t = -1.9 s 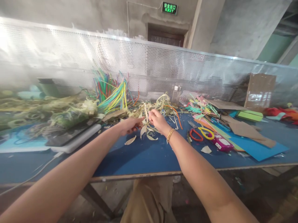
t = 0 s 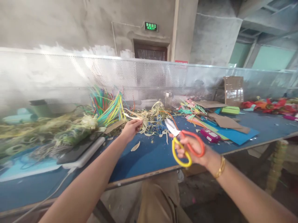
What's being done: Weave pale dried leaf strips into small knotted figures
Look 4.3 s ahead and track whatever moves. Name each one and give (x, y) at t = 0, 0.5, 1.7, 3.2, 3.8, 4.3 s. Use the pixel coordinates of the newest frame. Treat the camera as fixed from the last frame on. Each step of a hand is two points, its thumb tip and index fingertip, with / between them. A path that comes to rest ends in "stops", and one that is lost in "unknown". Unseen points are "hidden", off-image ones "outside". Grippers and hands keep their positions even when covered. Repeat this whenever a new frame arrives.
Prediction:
knotted pale dried leaf strip figure: (139, 119) (146, 122) (145, 120) (144, 118) (147, 119) (147, 120)
scissors with red and yellow handles: (183, 142) (159, 144) (162, 148) (170, 142) (168, 143) (166, 144)
left hand: (144, 122)/(141, 123) (145, 122)/(143, 123) (148, 125)/(148, 124) (146, 123)/(144, 122) (148, 125)/(146, 124) (148, 126)/(146, 124)
right hand: (180, 139)/(173, 136) (158, 135)/(154, 141) (158, 138)/(155, 144) (168, 145)/(169, 134) (168, 146)/(167, 134) (167, 147)/(165, 135)

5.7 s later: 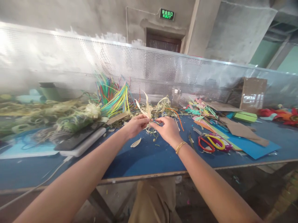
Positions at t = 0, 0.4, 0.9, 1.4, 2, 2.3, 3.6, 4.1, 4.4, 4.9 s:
knotted pale dried leaf strip figure: (148, 114) (143, 111) (153, 117) (166, 109) (158, 112) (157, 110) (158, 109) (156, 112) (154, 113) (149, 111)
left hand: (151, 120)/(149, 119) (145, 115)/(144, 116) (151, 120)/(150, 123) (141, 115)/(139, 113) (162, 113)/(160, 113) (160, 111)/(159, 113) (158, 117)/(157, 117) (160, 118)/(158, 120) (156, 117)/(155, 119) (151, 116)/(150, 117)
right hand: (152, 123)/(156, 121) (174, 111)/(172, 110) (161, 114)/(157, 116) (163, 112)/(161, 113) (156, 116)/(155, 118) (161, 118)/(158, 115) (163, 109)/(163, 106) (159, 111)/(157, 112) (168, 106)/(162, 108) (186, 98)/(178, 102)

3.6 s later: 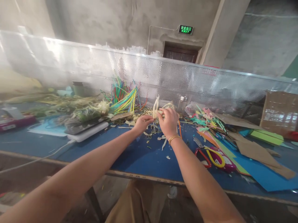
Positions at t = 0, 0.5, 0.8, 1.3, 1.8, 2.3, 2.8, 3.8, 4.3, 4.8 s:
knotted pale dried leaf strip figure: (156, 113) (154, 115) (152, 116) (149, 114) (146, 109) (148, 109) (151, 112) (146, 113) (154, 116) (153, 114)
left hand: (155, 120)/(155, 121) (157, 122)/(155, 124) (153, 121)/(154, 122) (150, 119)/(150, 120) (149, 115)/(150, 116) (150, 114)/(151, 116) (152, 118)/(153, 121) (148, 114)/(151, 116) (152, 119)/(154, 120) (153, 119)/(153, 123)
right hand: (160, 113)/(161, 111) (156, 115)/(155, 116) (164, 110)/(160, 113) (184, 105)/(177, 109) (164, 115)/(165, 117) (154, 112)/(156, 110) (153, 114)/(154, 116) (148, 117)/(146, 115) (153, 114)/(155, 112) (154, 115)/(153, 115)

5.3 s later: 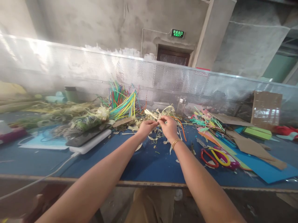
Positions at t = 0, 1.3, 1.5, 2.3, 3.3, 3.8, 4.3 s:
left hand: (160, 123)/(158, 127) (158, 122)/(157, 123) (159, 122)/(157, 124) (154, 121)/(153, 121) stops
right hand: (159, 120)/(159, 121) (158, 119)/(158, 119) (158, 120)/(158, 121) (156, 124)/(151, 125) (156, 121)/(155, 123) (161, 119)/(156, 113) (157, 122)/(152, 118)

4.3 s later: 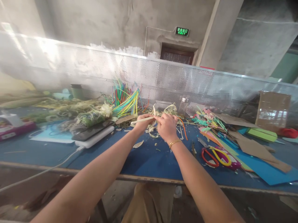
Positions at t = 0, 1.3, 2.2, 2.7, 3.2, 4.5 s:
right hand: (159, 120)/(154, 116) (161, 118)/(161, 121) (161, 117)/(161, 120) (163, 117)/(162, 119) (164, 116)/(163, 119) (159, 119)/(159, 123)

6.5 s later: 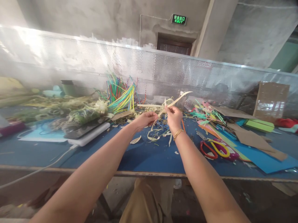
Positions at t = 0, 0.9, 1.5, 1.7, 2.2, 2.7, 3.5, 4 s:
knotted pale dried leaf strip figure: (165, 108) (167, 108) (172, 105) (174, 105) (183, 104) (175, 105) (210, 107) (204, 120)
left hand: (160, 118)/(157, 120) (160, 120)/(158, 121) (160, 121)/(155, 124) (160, 123)/(155, 126) (159, 124)/(156, 122) (163, 118)/(161, 119) (173, 135)/(178, 133) (152, 111)/(156, 109)
right hand: (166, 107)/(165, 108) (168, 106)/(167, 108) (174, 104)/(173, 106) (175, 104)/(174, 106) (185, 102)/(184, 105) (180, 100)/(179, 105) (212, 105)/(211, 106) (208, 118)/(209, 117)

